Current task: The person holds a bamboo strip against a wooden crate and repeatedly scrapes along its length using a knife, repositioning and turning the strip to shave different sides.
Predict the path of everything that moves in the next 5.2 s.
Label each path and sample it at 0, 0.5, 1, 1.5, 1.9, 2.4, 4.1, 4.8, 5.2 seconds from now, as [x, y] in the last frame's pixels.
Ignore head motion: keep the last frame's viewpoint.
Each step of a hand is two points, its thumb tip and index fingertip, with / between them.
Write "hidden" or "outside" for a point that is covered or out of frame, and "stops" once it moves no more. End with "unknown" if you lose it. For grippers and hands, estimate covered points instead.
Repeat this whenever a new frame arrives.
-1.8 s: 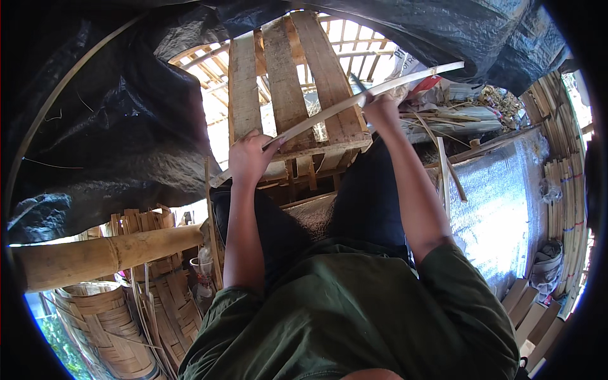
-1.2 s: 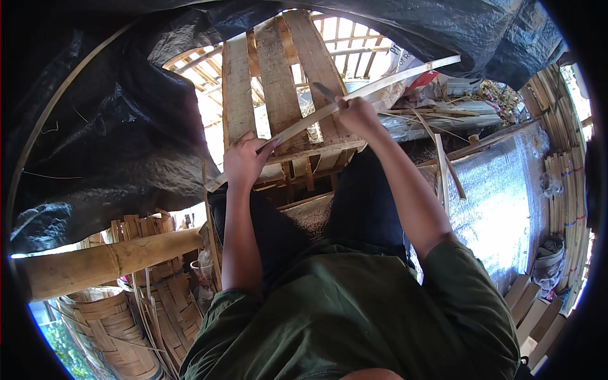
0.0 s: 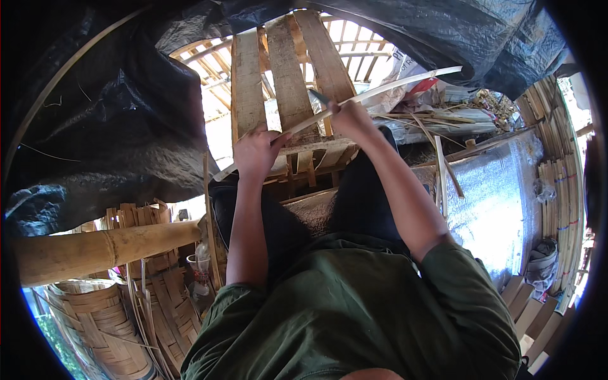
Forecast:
long pale bamboo strip: [328, 112] [325, 115] [323, 116] [333, 110] [354, 110] [343, 115] [314, 109] stops
knife with pink handle: [329, 104] [332, 105] [341, 103] [361, 106] [385, 95] [381, 92] [322, 101] [323, 100] [297, 115]
left hand: [290, 137]/[276, 139] [290, 138]/[276, 141] [290, 139]/[276, 141] [293, 134]/[282, 138] [324, 123]/[309, 126] [294, 142]/[287, 136] [256, 152]/[249, 152] stops
right hand: [337, 100]/[345, 115] [334, 101]/[343, 118] [337, 102]/[345, 118] [359, 107]/[365, 124] [377, 95]/[379, 111] [372, 101]/[374, 109] [324, 98]/[336, 112] [317, 103]/[324, 119] [297, 118]/[305, 131]

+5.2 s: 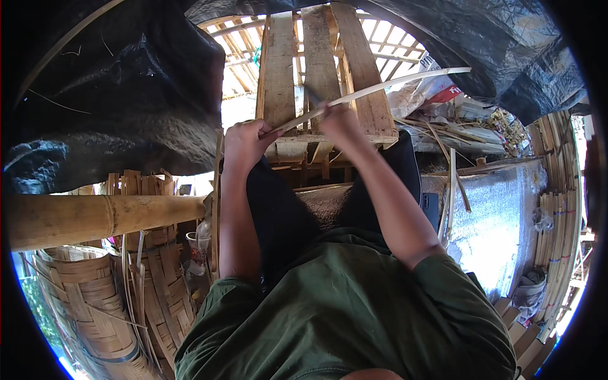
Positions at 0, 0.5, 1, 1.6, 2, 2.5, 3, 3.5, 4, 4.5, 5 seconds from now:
knife with pink handle: [321, 104] [298, 116] [325, 102] [339, 97] [333, 100] [318, 106] [309, 109] [297, 117] [335, 101] [347, 115] [412, 115]
right hand: [321, 107]/[326, 122] [306, 114]/[315, 132] [322, 107]/[331, 120] [329, 103]/[339, 118] [328, 102]/[337, 117] [316, 110]/[327, 119] [318, 109]/[326, 124] [303, 117]/[313, 129] [333, 98]/[338, 112] [353, 120]/[361, 132] [411, 117]/[414, 129]

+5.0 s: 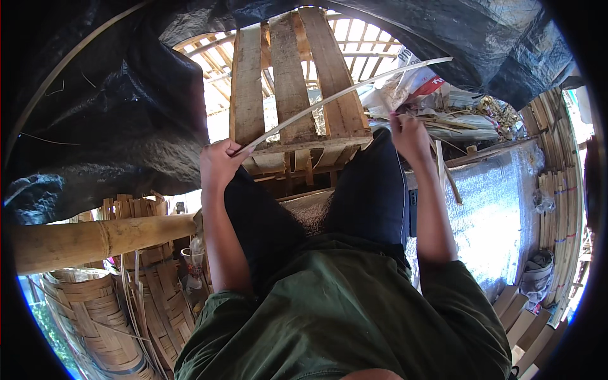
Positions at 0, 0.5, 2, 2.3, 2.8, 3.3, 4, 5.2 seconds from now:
knife with pink handle: [391, 113] [393, 112] [409, 138] [429, 125] [421, 111] [414, 112] [429, 147] [401, 127]
right hand: [390, 115]/[396, 127] [392, 114]/[397, 128] [413, 138]/[408, 148] [422, 130]/[415, 128] [419, 116]/[408, 116] [411, 115]/[402, 115] [432, 154]/[417, 158] [405, 130]/[395, 129]

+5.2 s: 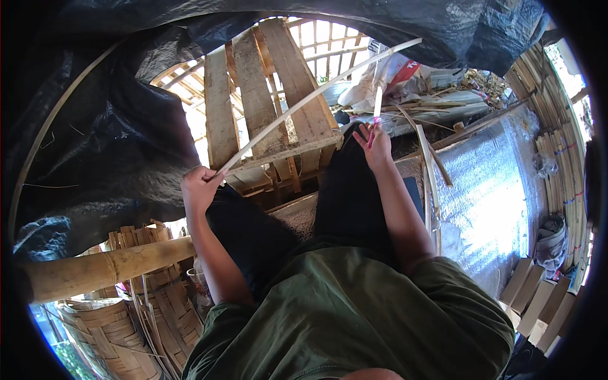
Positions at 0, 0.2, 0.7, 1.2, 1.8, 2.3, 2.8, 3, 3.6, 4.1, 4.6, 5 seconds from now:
long pale bamboo strip: [288, 114] [285, 119] [290, 125] [293, 127] [298, 129] [298, 132] [295, 132] [294, 134] [296, 133] [298, 132] [288, 130] [263, 132]
knife with pink handle: [376, 119] [370, 115] [369, 90] [347, 100] [376, 101] [377, 100] [366, 102] [368, 103] [382, 104] [413, 99] [408, 97] [371, 138]
left hand: [222, 172]/[213, 175] [210, 180]/[201, 183] [199, 191]/[192, 191] [273, 143]/[268, 129] [294, 134]/[285, 133] [300, 134]/[287, 138] [300, 132]/[287, 136] [301, 133]/[288, 135] [298, 133]/[286, 135] [298, 133]/[286, 135] [284, 133]/[271, 137] [257, 139]/[246, 145]
right hand: [380, 121]/[370, 123] [374, 120]/[365, 121] [369, 96]/[361, 92] [349, 104]/[342, 108] [379, 101]/[377, 115] [376, 99]/[379, 114] [367, 100]/[369, 116] [367, 100]/[367, 116] [383, 114]/[384, 110] [409, 113]/[409, 106] [406, 108]/[407, 111] [376, 134]/[365, 143]

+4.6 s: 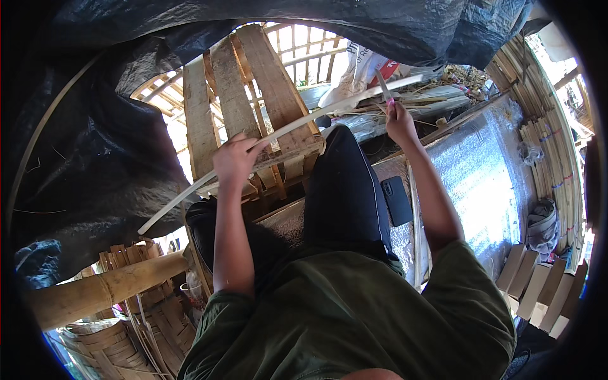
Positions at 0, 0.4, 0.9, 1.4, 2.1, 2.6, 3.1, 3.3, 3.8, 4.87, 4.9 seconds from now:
long pale bamboo strip: [269, 139] [244, 143] [246, 141] [247, 148] [248, 150] [263, 147] [256, 155] stops
knife with pink handle: [389, 97] [353, 140] [369, 131] [372, 123] [355, 108] [374, 109] [362, 118] [375, 128] [377, 108] [324, 125] [323, 127]
left hand: [265, 142]/[253, 147] [239, 150]/[227, 157] [239, 150]/[227, 155] [234, 159]/[225, 159] [244, 150]/[238, 142] [296, 136]/[291, 128] [284, 148]/[277, 141] [284, 148]/[279, 141] [287, 146]/[283, 139] [288, 148]/[281, 145] [287, 149]/[280, 146]
right hand: [387, 108]/[388, 111] [357, 136]/[348, 146] [363, 125]/[357, 127] [370, 118]/[362, 119] [339, 106]/[338, 105] [357, 107]/[356, 106] [344, 120]/[344, 121] [372, 123]/[363, 126] [377, 111]/[372, 124] [335, 123]/[338, 140] [331, 126]/[334, 144]

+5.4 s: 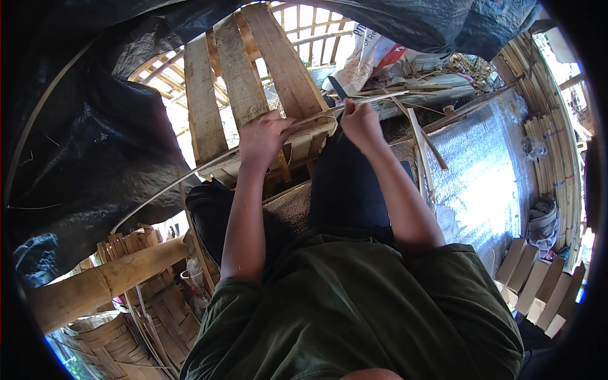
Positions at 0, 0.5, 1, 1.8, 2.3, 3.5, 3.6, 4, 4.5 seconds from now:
long pale bamboo strip: [259, 139] [259, 139] [255, 139] [259, 140] [264, 136] [269, 132] [272, 132] [266, 133] [266, 134]
knife with pink handle: [345, 98] [325, 107] [308, 111] [403, 87] [387, 88] [372, 94] [397, 86] [365, 96] [354, 97]
right hand: [347, 100]/[347, 116] [333, 107]/[336, 123] [316, 111]/[318, 126] [399, 88]/[394, 105] [386, 87]/[383, 103] [379, 96]/[375, 108] [386, 93]/[381, 106] [378, 95]/[374, 108] [368, 94]/[366, 110]

